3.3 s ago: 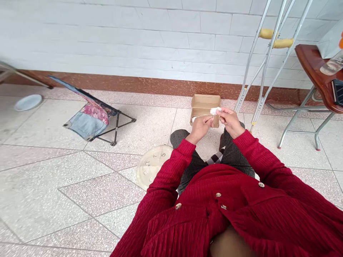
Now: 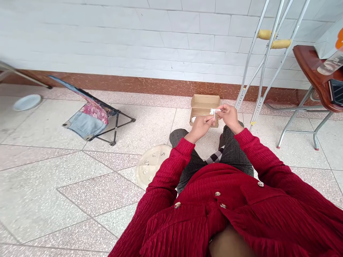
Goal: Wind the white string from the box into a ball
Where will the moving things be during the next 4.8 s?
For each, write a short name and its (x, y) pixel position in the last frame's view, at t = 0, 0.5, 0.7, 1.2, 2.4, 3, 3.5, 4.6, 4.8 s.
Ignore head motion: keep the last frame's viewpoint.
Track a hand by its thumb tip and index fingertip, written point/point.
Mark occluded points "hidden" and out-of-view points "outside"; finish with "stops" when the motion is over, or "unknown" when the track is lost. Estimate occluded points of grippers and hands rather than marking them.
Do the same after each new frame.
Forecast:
white string ball with loose strand: (213, 112) (214, 123) (212, 110) (214, 122) (210, 129) (210, 122) (212, 107) (208, 121) (211, 112)
left hand: (214, 119)/(214, 126) (209, 116)/(209, 121) (214, 119)/(214, 126) (210, 114)/(210, 121) (207, 114)/(208, 119) (208, 117)/(209, 123) (211, 120)/(212, 126) (204, 110)/(204, 117) (208, 112)/(207, 116)
right hand: (213, 109)/(216, 110) (212, 124)/(216, 122) (213, 109)/(216, 110) (214, 121)/(217, 120) (210, 128)/(213, 126) (211, 120)/(213, 119) (213, 106)/(216, 106) (207, 121)/(211, 120) (209, 112)/(212, 112)

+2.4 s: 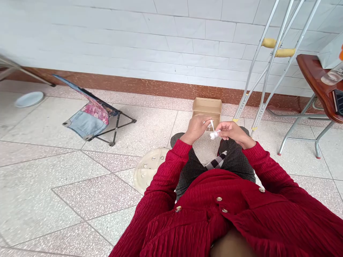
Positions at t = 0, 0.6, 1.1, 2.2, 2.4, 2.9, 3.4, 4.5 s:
white string ball with loose strand: (213, 135) (214, 128) (216, 113) (211, 127) (215, 118) (213, 118) (210, 122) (214, 115)
left hand: (210, 120)/(211, 125) (211, 123)/(212, 128) (214, 126)/(215, 132) (208, 116)/(207, 122) (212, 118)/(211, 121) (212, 123)/(214, 126) (206, 122)/(208, 126) (211, 128)/(211, 134)
right hand: (214, 135)/(217, 133) (215, 128)/(217, 126) (217, 112)/(220, 113) (211, 128)/(214, 126) (213, 117)/(215, 118) (212, 118)/(212, 115) (210, 123)/(210, 122) (215, 117)/(217, 115)

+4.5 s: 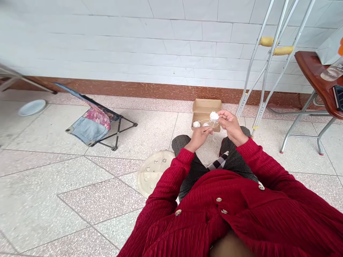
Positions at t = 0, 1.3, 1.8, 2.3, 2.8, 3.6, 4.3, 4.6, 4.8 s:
white string ball with loose strand: (214, 116) (216, 116) (217, 114) (215, 125) (214, 134) (217, 118) (214, 126) (216, 117) (216, 117)
left hand: (211, 129)/(212, 135) (214, 128)/(215, 134) (216, 125)/(215, 131) (211, 121)/(210, 124) (210, 121)/(211, 126) (215, 123)/(215, 129) (212, 120)/(209, 125) (213, 120)/(211, 123) (213, 121)/(212, 121)
right hand: (215, 118)/(217, 116) (217, 119)/(219, 116) (218, 115)/(222, 114) (217, 126)/(219, 124) (215, 133)/(215, 129) (217, 122)/(217, 116) (214, 128)/(215, 125) (216, 120)/(220, 118) (216, 120)/(216, 113)

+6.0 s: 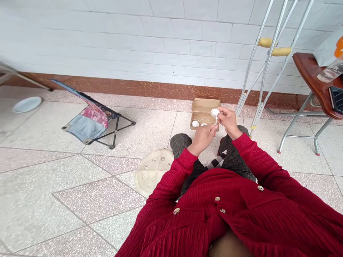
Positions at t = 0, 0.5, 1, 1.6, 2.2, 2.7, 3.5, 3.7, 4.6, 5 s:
white string ball with loose strand: (215, 112) (213, 128) (217, 109) (217, 114) (215, 126) (215, 111) (215, 122) (213, 121) (219, 113) (213, 128)
left hand: (216, 126)/(215, 135) (210, 117)/(209, 123) (215, 124)/(215, 130) (214, 116)/(212, 122) (208, 113)/(207, 117) (214, 120)/(214, 127) (208, 125)/(212, 127) (207, 124)/(210, 127) (216, 123)/(214, 128) (210, 119)/(210, 123)
right hand: (217, 114)/(215, 110) (216, 128)/(212, 125) (218, 111)/(220, 109) (218, 114)/(220, 113) (217, 125)/(218, 122) (215, 113)/(219, 110) (216, 127)/(214, 119) (214, 127)/(213, 119) (215, 114)/(220, 112) (213, 132)/(214, 126)

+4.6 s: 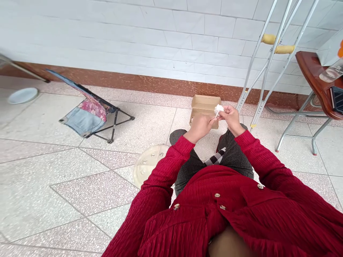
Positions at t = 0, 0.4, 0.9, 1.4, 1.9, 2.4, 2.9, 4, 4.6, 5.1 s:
white string ball with loose strand: (219, 109) (213, 125) (220, 105) (214, 125) (219, 107) (223, 98) (223, 97) (224, 94) (221, 97) (225, 98)
left hand: (215, 119)/(213, 124) (210, 116)/(210, 120) (217, 120)/(215, 127) (213, 112)/(211, 118) (219, 120)/(220, 126) (218, 124)/(217, 130) (218, 119)/(218, 110) (208, 127)/(210, 126) (215, 113)/(215, 120) (214, 120)/(218, 130)
right hand: (215, 110)/(220, 109) (213, 128)/(214, 122) (218, 105)/(222, 105) (214, 129)/(216, 124) (217, 110)/(223, 105) (220, 101)/(225, 99) (221, 98)/(227, 96) (221, 97)/(227, 94) (219, 99)/(224, 97) (222, 101)/(228, 98)

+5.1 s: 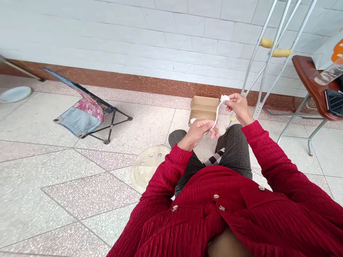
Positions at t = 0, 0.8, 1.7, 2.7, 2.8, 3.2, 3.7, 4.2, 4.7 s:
white string ball with loose strand: (225, 99) (218, 103) (218, 105) (217, 117) (217, 127) (218, 113) (213, 132) (215, 112) (214, 117)
left hand: (214, 120)/(218, 130) (216, 127)/(217, 134) (217, 126)/(216, 134) (213, 121)/(213, 125) (211, 118)/(211, 123) (215, 121)/(213, 128) (210, 118)/(210, 123) (213, 120)/(212, 127) (211, 125)/(210, 131)
right hand: (221, 102)/(227, 99) (215, 106)/(221, 102) (216, 106)/(221, 104) (217, 119)/(219, 114) (218, 131)/(218, 125) (215, 115)/(220, 111) (215, 136)/(215, 129) (214, 113)/(219, 111) (213, 115)/(215, 116)

